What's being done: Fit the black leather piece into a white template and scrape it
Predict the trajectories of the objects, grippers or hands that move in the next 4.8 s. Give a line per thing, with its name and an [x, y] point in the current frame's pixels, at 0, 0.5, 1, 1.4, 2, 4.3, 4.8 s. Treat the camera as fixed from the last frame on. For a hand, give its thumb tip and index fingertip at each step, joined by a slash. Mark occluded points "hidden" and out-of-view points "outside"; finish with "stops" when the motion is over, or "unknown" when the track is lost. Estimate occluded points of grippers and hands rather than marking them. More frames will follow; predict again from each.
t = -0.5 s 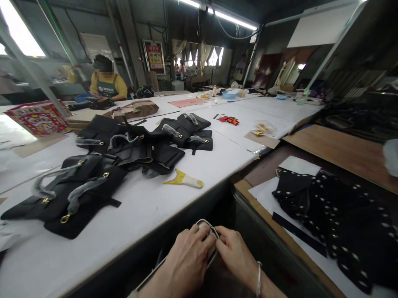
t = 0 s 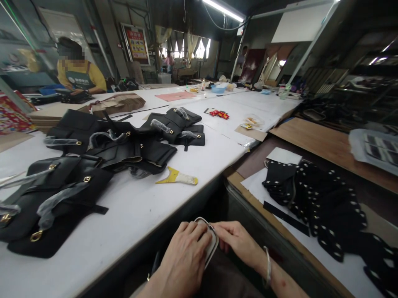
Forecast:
white template panel with grey strip: [187, 269] [187, 266] [184, 263] [177, 270] [180, 265] [174, 278] [185, 264]
black leather bag piece: hidden hidden [163, 267] [152, 272] hidden [161, 260] [165, 258]
left hand: [206, 254]/[214, 244] [203, 253]/[213, 242] [194, 221]/[204, 218] [191, 222]/[201, 221] [196, 219]/[204, 221] unknown
right hand: [212, 229]/[212, 238] [207, 222]/[200, 222] [205, 221]/[198, 221] [205, 219]/[199, 221] [206, 218]/[198, 222] [196, 226]/[193, 219] [195, 223]/[196, 217]

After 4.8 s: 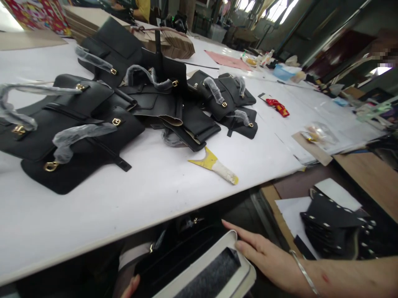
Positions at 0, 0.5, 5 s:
white template panel with grey strip: [205, 278] outside [200, 291]
black leather bag piece: [180, 252] [185, 272] [203, 252]
right hand: [233, 241]/[224, 222] [249, 248]/[227, 224] [203, 224]/[202, 229]

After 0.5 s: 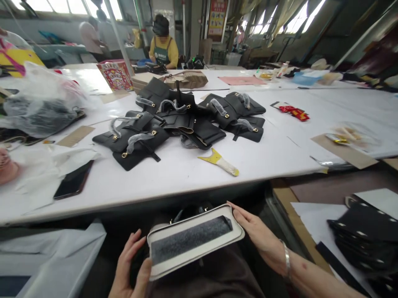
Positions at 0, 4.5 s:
black leather bag piece: [188, 217] [203, 213]
left hand: [145, 253]/[145, 240] [209, 219]/[219, 218]
right hand: [234, 209]/[226, 203] [205, 199]/[207, 207]

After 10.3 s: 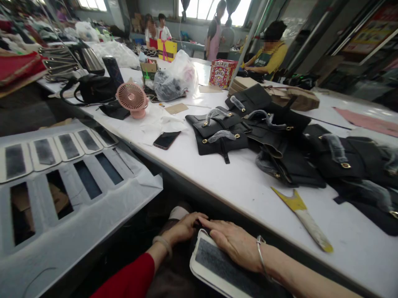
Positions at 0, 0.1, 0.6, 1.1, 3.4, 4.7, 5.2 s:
white template panel with grey strip: [233, 272] [240, 276] [255, 280] [250, 278] [244, 270] [249, 271] [251, 274]
black leather bag piece: [202, 232] [209, 232] [239, 244] [248, 247] [247, 243] [251, 250] [252, 249]
left hand: [202, 229]/[208, 221] [198, 222]/[205, 214] [221, 222]/[218, 233] [225, 239]/[218, 233] [215, 226]/[211, 212] outside outside
right hand: [211, 232]/[201, 220] [218, 236]/[207, 221] [263, 255]/[243, 240] [288, 274]/[263, 256] [320, 296]/[295, 265] unknown

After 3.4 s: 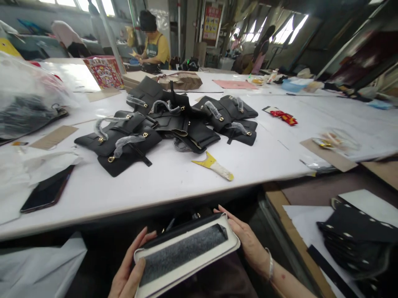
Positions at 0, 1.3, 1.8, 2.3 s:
left hand: [142, 247]/[145, 230] [222, 247]/[221, 259] [223, 249]/[221, 255] [225, 251]/[220, 249]

